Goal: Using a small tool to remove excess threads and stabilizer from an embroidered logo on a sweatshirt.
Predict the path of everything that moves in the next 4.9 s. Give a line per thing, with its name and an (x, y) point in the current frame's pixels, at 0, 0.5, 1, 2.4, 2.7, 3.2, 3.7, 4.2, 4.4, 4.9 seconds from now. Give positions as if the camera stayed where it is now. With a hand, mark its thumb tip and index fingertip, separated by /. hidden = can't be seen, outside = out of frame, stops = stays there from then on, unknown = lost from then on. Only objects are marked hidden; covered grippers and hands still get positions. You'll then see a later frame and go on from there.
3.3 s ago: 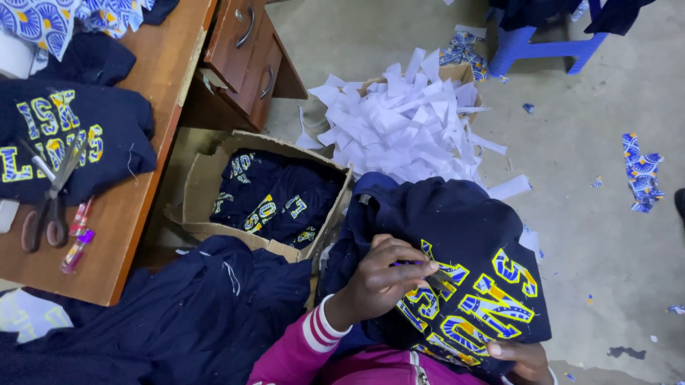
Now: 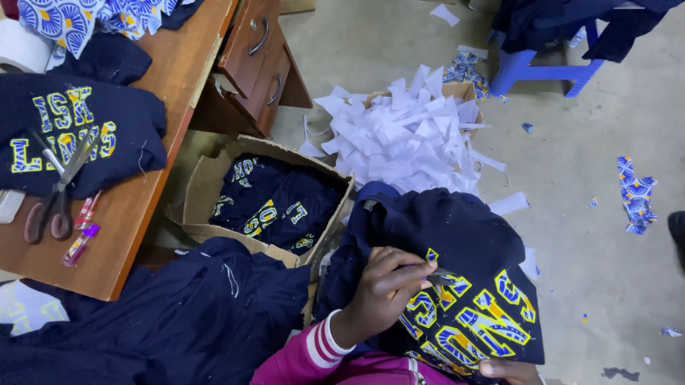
navy sweatshirt with ISK LIONS logo: hidden hidden (457, 292) hidden (462, 281) (447, 304) (540, 214) (479, 272) (470, 282) (475, 282)
small purple thread snips: (432, 276) (434, 275) (435, 277) (391, 244) (375, 249) (430, 262) (356, 253) (374, 262) (376, 275) (379, 278)
left hand: (426, 283)/(433, 267) (427, 284)/(435, 267) (426, 284)/(437, 268) (401, 251)/(403, 228) (399, 252)/(390, 260) (449, 268)/(446, 264) (376, 247)/(389, 244) (403, 266)/(393, 271) (406, 275)/(397, 273) (407, 271)/(397, 276)

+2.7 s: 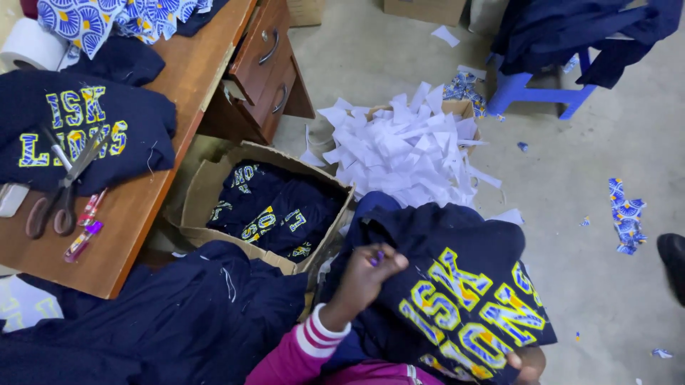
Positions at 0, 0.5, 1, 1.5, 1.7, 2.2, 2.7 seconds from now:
navy sweatshirt with ISK LIONS logo: (462, 291) (448, 313) (539, 228) (478, 286) (469, 295) (475, 294) (464, 293)
small purple thread snips: (378, 258) (433, 270) (360, 260) (377, 270) (379, 283) (382, 286) hidden
left hand: (401, 261)/(393, 269) (452, 276)/(449, 272) (381, 255)/(392, 253) (406, 274)/(395, 279) (408, 283)/(399, 281) (409, 280)/(399, 284) (421, 302)/(413, 252)

